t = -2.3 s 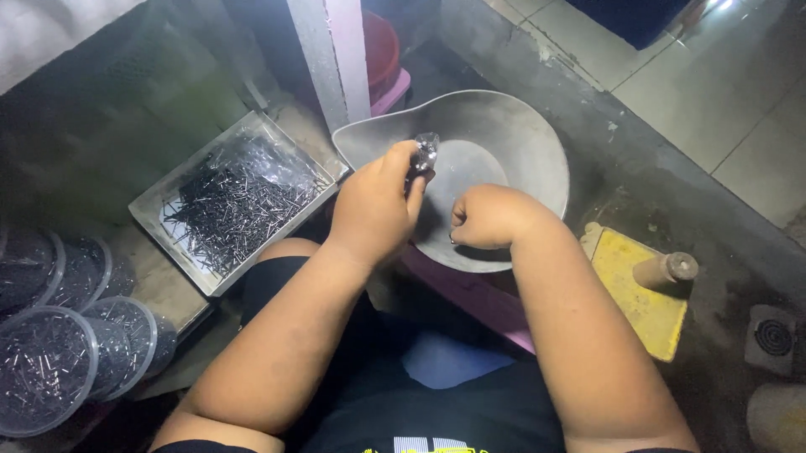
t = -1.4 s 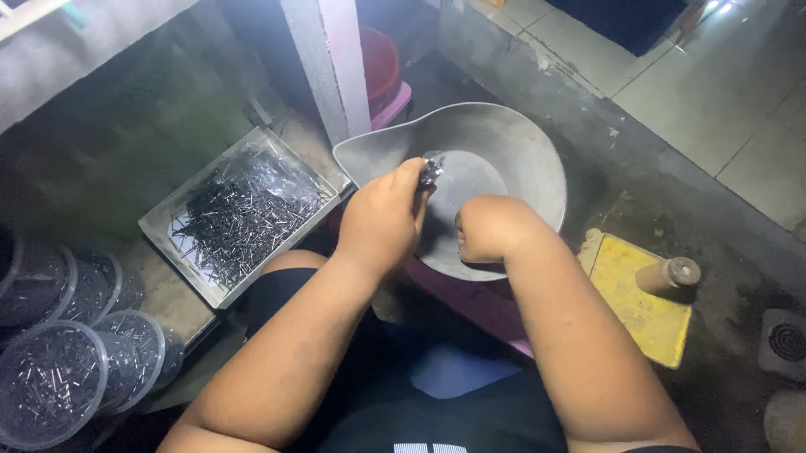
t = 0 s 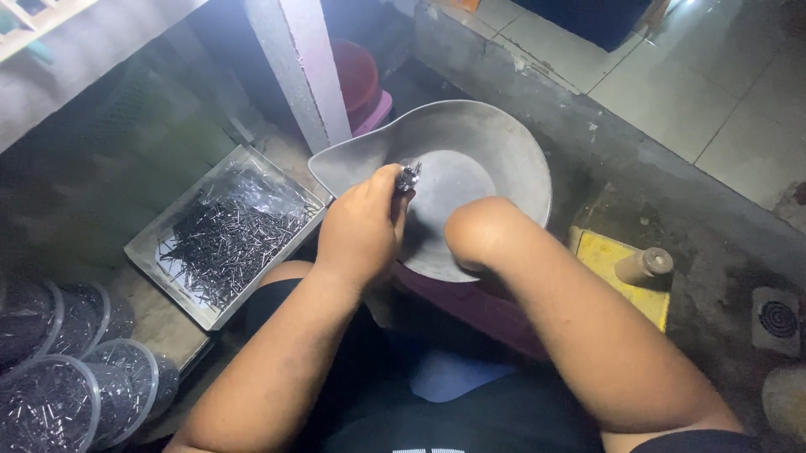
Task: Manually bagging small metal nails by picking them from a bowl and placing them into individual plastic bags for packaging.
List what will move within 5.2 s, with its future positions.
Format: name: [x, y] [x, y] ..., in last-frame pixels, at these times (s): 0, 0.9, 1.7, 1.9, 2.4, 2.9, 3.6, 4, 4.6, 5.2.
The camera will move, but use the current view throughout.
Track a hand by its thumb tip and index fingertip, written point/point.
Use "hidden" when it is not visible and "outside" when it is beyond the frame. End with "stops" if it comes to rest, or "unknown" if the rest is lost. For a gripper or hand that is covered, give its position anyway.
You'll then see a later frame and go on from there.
small clear plastic bag of nails: [407, 180] [415, 182] [418, 192] [423, 192] [450, 197] [452, 195] [459, 195] [455, 198] [448, 194] [466, 198]
pinch of small metal nails: hidden hidden hidden [456, 184] [477, 170] [492, 174] [479, 187] hidden hidden hidden
left hand: [401, 201]/[397, 171] [409, 202]/[407, 173] [417, 209]/[414, 177] [422, 209]/[423, 172] [449, 220]/[451, 182] [453, 217]/[457, 170] [457, 219]/[460, 179] [456, 220]/[449, 196] [454, 216]/[456, 171] [469, 221]/[468, 175]
right hand: [477, 250]/[474, 248] [461, 263]/[479, 247] [449, 233]/[472, 225] [458, 192]/[465, 201] [477, 174]/[476, 174] [490, 186]/[500, 163] [505, 199]/[474, 181] [486, 194]/[487, 195] [497, 179]/[483, 135] [497, 183]/[481, 182]

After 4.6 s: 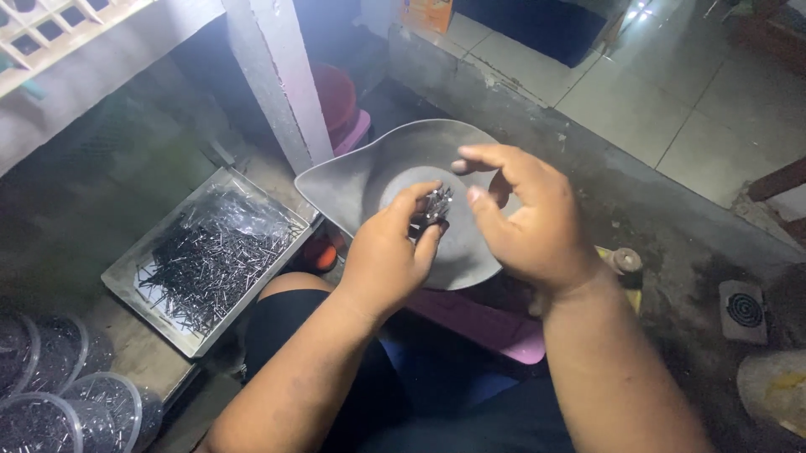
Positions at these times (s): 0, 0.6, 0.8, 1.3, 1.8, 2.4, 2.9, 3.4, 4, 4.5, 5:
small clear plastic bag of nails: [432, 208] [450, 210] [454, 209] [448, 213] [452, 211] [446, 209] [442, 218] [435, 217] [443, 225] [442, 232] [442, 232]
left hand: [439, 228]/[438, 186] [454, 232]/[450, 189] [460, 227]/[455, 196] [447, 218]/[448, 208] [456, 225]/[449, 194] [449, 226]/[440, 187] [445, 227]/[439, 197] [441, 227]/[435, 199] [441, 207]/[447, 200] [450, 211]/[449, 206] [436, 214]/[448, 206]
right hand: [477, 192]/[463, 152] [478, 196]/[463, 195] [480, 194]/[466, 196] [461, 239]/[466, 185] [457, 233]/[460, 213] [445, 235]/[454, 225] [446, 234]/[433, 225] [437, 244]/[424, 216] [419, 240]/[431, 231] [452, 221]/[442, 201] [450, 214]/[451, 207]

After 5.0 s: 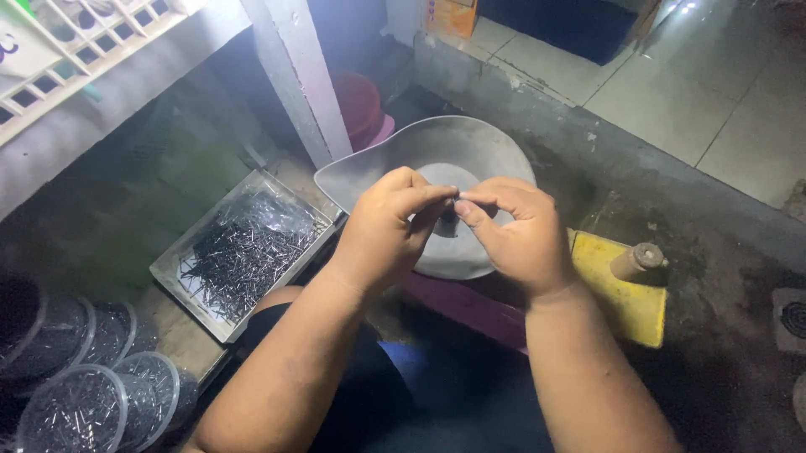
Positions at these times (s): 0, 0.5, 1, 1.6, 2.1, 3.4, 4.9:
small clear plastic bag of nails: [447, 219] [443, 216] [449, 218] [448, 222] [454, 211] [423, 200] [436, 182]
left hand: [441, 202]/[452, 194] [437, 201]/[441, 194] [435, 199]/[444, 195] [440, 205]/[446, 201] [466, 225]/[466, 186] [439, 198]/[437, 177] [429, 182]/[426, 142]
right hand: [454, 202]/[456, 195] [452, 195]/[450, 185] [453, 195]/[447, 195] [458, 210]/[454, 207] [458, 198]/[468, 202] [436, 188]/[443, 190] [444, 210]/[435, 176]

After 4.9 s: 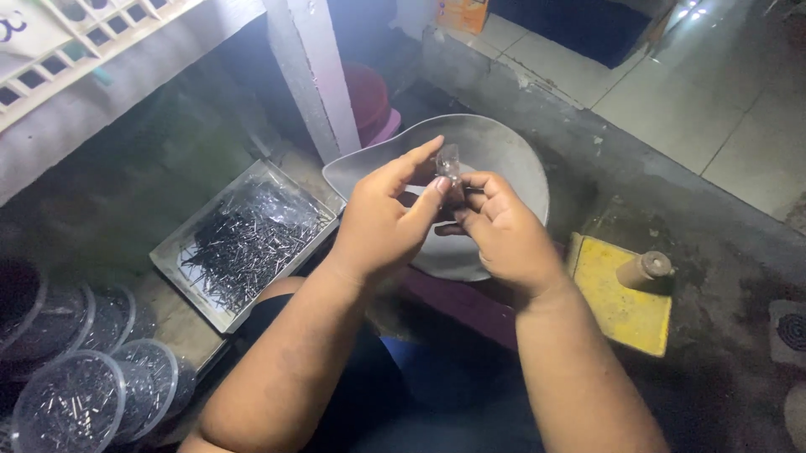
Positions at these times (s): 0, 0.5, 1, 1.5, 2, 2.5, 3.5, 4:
small clear plastic bag of nails: [450, 182] [440, 195] [337, 239] hidden hidden hidden hidden hidden
left hand: [443, 183]/[443, 142] [432, 190]/[436, 165] [324, 226]/[319, 221] [200, 281]/[193, 284] [196, 314]/[190, 321] [189, 331]/[181, 331] [202, 286]/[210, 278] [244, 271]/[247, 260]
right hand: [455, 211]/[447, 177] [440, 218]/[425, 196] [336, 248]/[324, 226] [262, 287]/[264, 250] [274, 286]/[278, 258] [280, 288]/[286, 263] [295, 280]/[298, 262] [290, 268]/[288, 247]

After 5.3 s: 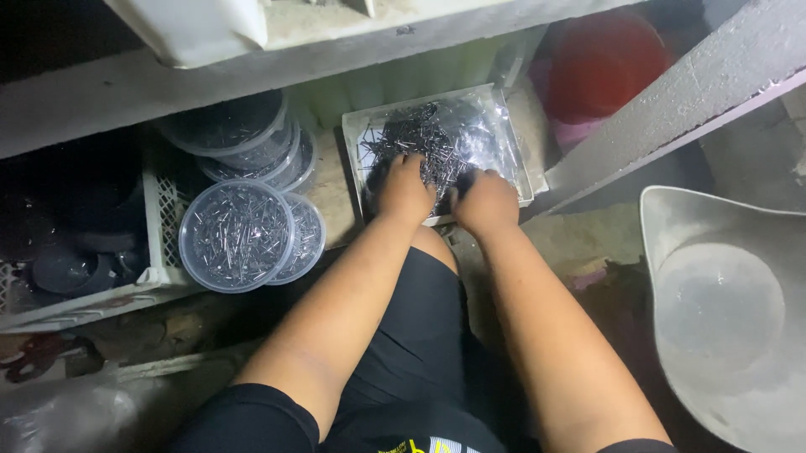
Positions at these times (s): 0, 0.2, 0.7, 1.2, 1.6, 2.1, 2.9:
handful of small metal nails: hidden hidden hidden hidden [473, 170] [489, 167] [490, 144]
left hand: [428, 185]/[422, 162] [425, 186]/[421, 164] [421, 179]/[418, 160] [422, 167]/[419, 153] [425, 167]/[422, 154] [425, 167]/[425, 154] [412, 144]/[402, 133]
right hand: [455, 197]/[470, 182] [447, 205]/[468, 185] [472, 189]/[474, 183] [473, 191]/[471, 182] [473, 196]/[475, 174] [471, 176]/[483, 164] [467, 144]/[489, 132]

